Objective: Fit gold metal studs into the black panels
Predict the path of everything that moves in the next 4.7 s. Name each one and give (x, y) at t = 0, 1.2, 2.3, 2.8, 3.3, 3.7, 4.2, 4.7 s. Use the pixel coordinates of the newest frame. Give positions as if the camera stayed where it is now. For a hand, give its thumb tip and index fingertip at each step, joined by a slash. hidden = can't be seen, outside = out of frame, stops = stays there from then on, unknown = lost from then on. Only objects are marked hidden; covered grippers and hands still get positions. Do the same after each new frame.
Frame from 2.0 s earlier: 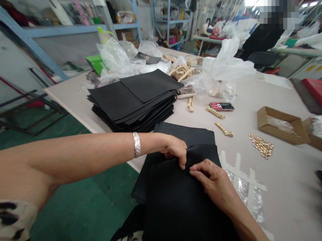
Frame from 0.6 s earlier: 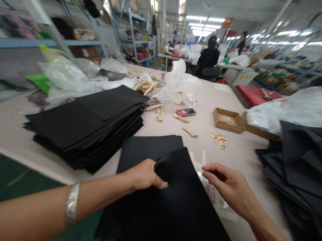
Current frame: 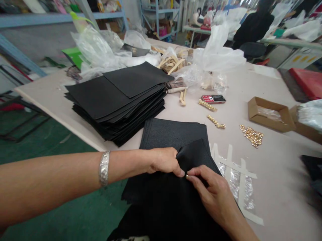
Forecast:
black panel: (181, 201) (182, 204) (244, 201) hidden outside outside outside outside
left hand: (184, 177)/(185, 174) (184, 185)/(183, 183) (199, 194)/(198, 199) outside outside/(208, 233) (196, 240)/(202, 229) (193, 234)/(199, 225) (194, 227)/(198, 222)
right hand: (192, 176)/(188, 178) (189, 182)/(192, 181) (261, 147)/(261, 148) (265, 149)/(264, 153) (212, 215)/(202, 218) (210, 219)/(198, 216) (209, 219)/(199, 214) (211, 219)/(202, 212)

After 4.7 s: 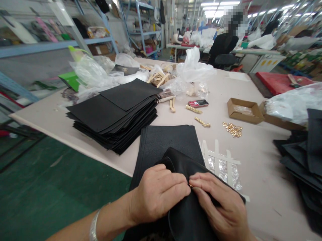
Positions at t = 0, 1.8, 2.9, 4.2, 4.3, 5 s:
black panel: (187, 206) outside stops
black panel: (167, 142) (167, 142) (167, 142) (168, 164) (170, 171) (175, 177)
gold metal stud: hidden (193, 162) hidden hidden hidden (169, 155)
left hand: (183, 193)/(188, 192) (187, 135)/(200, 140) (168, 134)/(168, 123) (167, 138)/(166, 126) (167, 142)/(166, 130) (166, 155)/(165, 151)
right hand: (197, 189)/(189, 184) (265, 168)/(263, 158) (186, 150)/(181, 149) (182, 151)/(182, 151) (180, 150)/(180, 150) (172, 155)/(171, 156)

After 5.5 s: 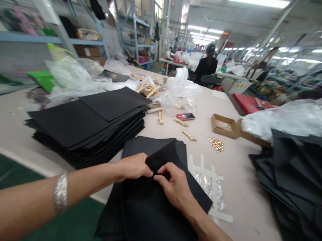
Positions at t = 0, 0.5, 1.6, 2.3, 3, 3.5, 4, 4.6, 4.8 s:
black panel: (161, 197) (167, 208) (160, 203) (173, 194) (182, 219) outside outside outside outside
gold stud cap: hidden hidden hidden hidden hidden (195, 194) (171, 236) outside (172, 240)
left hand: (152, 175)/(148, 175) (151, 185)/(151, 181) (148, 185)/(147, 184) (159, 182)/(156, 187) unknown
right hand: (158, 177)/(160, 175) (157, 179)/(158, 179) (156, 182)/(159, 182) (183, 167)/(180, 163) (226, 150)/(228, 148) (199, 192)/(199, 194) outside/(173, 240) outside/(173, 240) outside/(172, 239)

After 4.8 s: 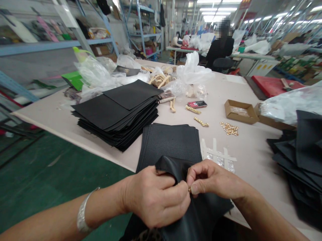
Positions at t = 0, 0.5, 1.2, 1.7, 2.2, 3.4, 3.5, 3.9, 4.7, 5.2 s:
black panel: (194, 208) (202, 211) (206, 203) (240, 153) outside stops
black panel: (170, 144) (170, 144) (170, 144) (170, 144) (170, 144) (170, 144) (170, 144) (170, 144) (167, 160) (170, 169)
gold stud cap: (190, 189) hidden hidden (261, 124) hidden hidden hidden hidden hidden hidden
gold metal stud: hidden hidden hidden hidden (193, 155) hidden hidden hidden hidden (178, 150)
left hand: (182, 202)/(188, 197) (189, 206)/(192, 202) (197, 185)/(194, 185) unknown
right hand: (190, 192)/(189, 190) (195, 200)/(194, 192) (205, 185)/(202, 179) (312, 151)/(289, 154) unknown

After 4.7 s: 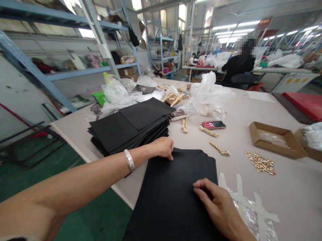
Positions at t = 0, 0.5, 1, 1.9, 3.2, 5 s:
black panel: (174, 197) (177, 215) (182, 226) (179, 223) outside hidden
gold metal stud: hidden (187, 190) (172, 193) hidden hidden hidden
left hand: (172, 160)/(171, 151) (174, 181)/(174, 166) (166, 190)/(165, 181) (167, 206)/(162, 198) (185, 238)/(204, 235) outside
right hand: (197, 188)/(195, 190) (189, 187)/(188, 190) (175, 191)/(174, 193) (173, 200)/(172, 197) (255, 167)/(256, 168) outside

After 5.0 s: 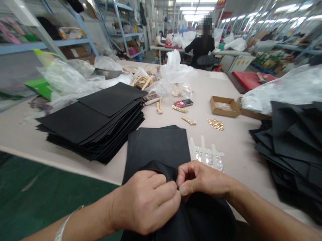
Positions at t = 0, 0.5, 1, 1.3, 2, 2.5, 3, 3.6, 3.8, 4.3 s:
black panel: (194, 211) (275, 158) (263, 112) stops
black panel: (157, 146) (157, 146) (157, 146) (157, 146) (157, 146) (151, 168) (150, 185) (146, 187) (156, 182) (160, 186)
gold metal stud: hidden hidden (173, 153) (172, 152) (169, 149) (169, 151) (159, 160) hidden hidden hidden
right hand: (179, 191)/(178, 186) (267, 146)/(256, 154) unknown

